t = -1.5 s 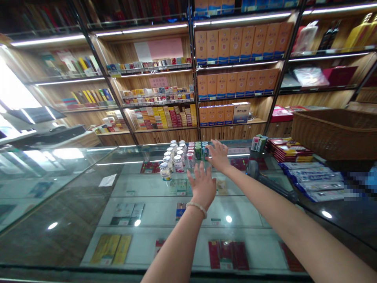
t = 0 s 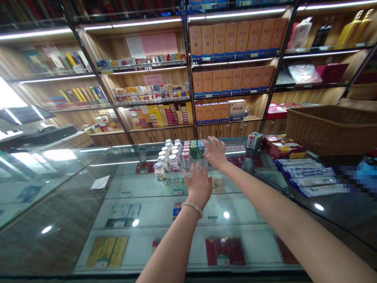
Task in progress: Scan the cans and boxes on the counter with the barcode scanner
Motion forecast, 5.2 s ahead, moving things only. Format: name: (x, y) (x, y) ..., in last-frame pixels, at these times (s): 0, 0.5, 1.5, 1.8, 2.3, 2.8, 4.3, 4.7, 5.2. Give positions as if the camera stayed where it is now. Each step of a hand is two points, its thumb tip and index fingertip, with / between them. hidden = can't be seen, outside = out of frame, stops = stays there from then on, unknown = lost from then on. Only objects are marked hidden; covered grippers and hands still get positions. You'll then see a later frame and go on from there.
small green mint tin: hidden hidden (258, 140) (257, 140) (257, 139) (256, 140) (232, 173) stops
left hand: (208, 178)/(206, 167) (208, 176)/(205, 165) (208, 174)/(205, 165) (207, 174)/(206, 164) (207, 174)/(206, 164) (208, 174)/(206, 164) (213, 175)/(212, 164) (222, 174)/(227, 162) (225, 174)/(226, 167)
right hand: (206, 153)/(203, 141) (220, 149)/(220, 136) (257, 142)/(258, 130) (258, 142)/(258, 131) (262, 141)/(260, 135) (259, 141)/(259, 137) (234, 172)/(231, 165) (241, 172)/(239, 166) (232, 181)/(232, 174)

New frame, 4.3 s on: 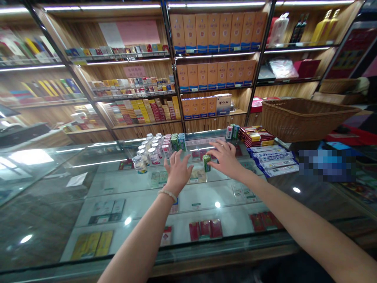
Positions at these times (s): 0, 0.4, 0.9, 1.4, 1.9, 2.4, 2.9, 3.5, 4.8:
left hand: (190, 166)/(190, 156) (197, 164)/(202, 153) (199, 164)/(201, 158) (200, 164)/(200, 158) (199, 171)/(204, 161) (200, 163)/(196, 158) (200, 163)/(195, 154) (199, 168)/(199, 163) (196, 165)/(196, 162)
right hand: (208, 161)/(207, 156) (214, 161)/(212, 156) (207, 170)/(208, 164) (211, 167)/(210, 164) (212, 167)/(211, 164) (211, 166)/(212, 157) (214, 161)/(213, 158) (214, 165)/(213, 161) (225, 168)/(229, 160)

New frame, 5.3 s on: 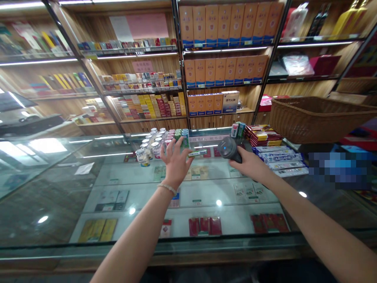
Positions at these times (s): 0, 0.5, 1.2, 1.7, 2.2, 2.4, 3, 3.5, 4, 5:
dark gray handheld barcode scanner: (237, 156) (223, 169) (223, 169) (223, 169) (226, 164) (228, 163) (235, 161) (235, 163) (236, 163) (241, 166)
right hand: (230, 161)/(230, 154) (219, 179)/(218, 176) (219, 182)/(219, 178) (219, 181)/(218, 175) (224, 173)/(225, 164) (226, 169)/(227, 161) (227, 165)/(232, 158) (225, 167)/(231, 160) (221, 168)/(232, 159) (206, 156)/(204, 151)

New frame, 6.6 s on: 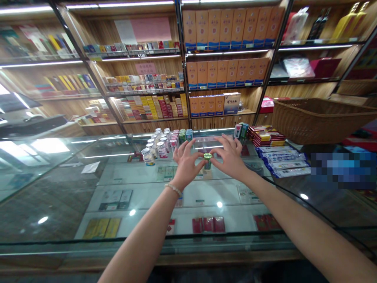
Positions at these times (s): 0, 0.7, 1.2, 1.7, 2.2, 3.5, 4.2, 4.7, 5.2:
small green mint tin: (207, 161) (207, 160) (195, 154) (184, 150) (183, 149) (182, 145) (181, 141) stops
left hand: (205, 161)/(204, 157) (200, 157)/(196, 152) (178, 148)/(176, 141) (167, 148)/(165, 138) (168, 149)/(167, 139) unknown
right hand: (211, 157)/(210, 156) (209, 156)/(210, 155) (197, 150)/(197, 149) (187, 146)/(187, 145) (185, 150)/(186, 139) (187, 150)/(183, 140) (186, 150)/(183, 139) (184, 151)/(182, 134) (184, 150)/(183, 134)

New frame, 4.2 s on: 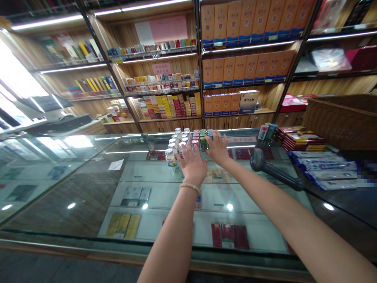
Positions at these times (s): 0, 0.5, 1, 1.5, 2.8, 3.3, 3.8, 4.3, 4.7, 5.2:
small pink and white mint tin: (263, 133) (263, 133) (263, 133) (263, 133) (263, 133) (263, 133) (262, 129) (263, 128) (254, 130) (247, 150)
left hand: (205, 160)/(195, 145) (205, 161)/(196, 145) (205, 160)/(196, 144) (221, 160)/(216, 144) (227, 157)/(227, 143) (229, 157)/(230, 145) (230, 158)/(231, 146) (229, 159)/(231, 147) (229, 159)/(228, 147) (232, 161)/(229, 148)
right hand: (207, 149)/(205, 139) (205, 150)/(204, 133) (205, 150)/(205, 133) (236, 144)/(234, 127) (272, 133)/(271, 123) (265, 128)/(266, 119) (265, 128)/(263, 124) (264, 124)/(262, 123) (256, 125)/(255, 123) (252, 145)/(249, 142)

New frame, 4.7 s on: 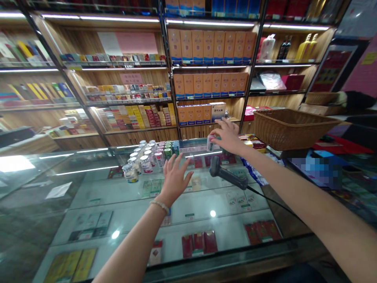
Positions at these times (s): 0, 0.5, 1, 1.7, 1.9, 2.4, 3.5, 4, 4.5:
small pink and white mint tin: (211, 143) (205, 162) (204, 170) (200, 173) (197, 170) (194, 167) (197, 168) stops
left hand: (190, 171)/(190, 160) (192, 173)/(190, 161) (198, 176)/(196, 167) (198, 177)/(197, 174) (195, 174)/(194, 172) (192, 169)/(190, 170) (188, 171)/(189, 168) (191, 172)/(190, 169) (191, 172)/(190, 169)
right hand: (211, 139)/(211, 136) (207, 157)/(206, 154) (204, 168)/(202, 165) (201, 171)/(199, 167) (203, 169)/(199, 160) (195, 176)/(201, 168) (206, 172)/(205, 168) (206, 174)/(205, 166) (206, 174)/(205, 158)

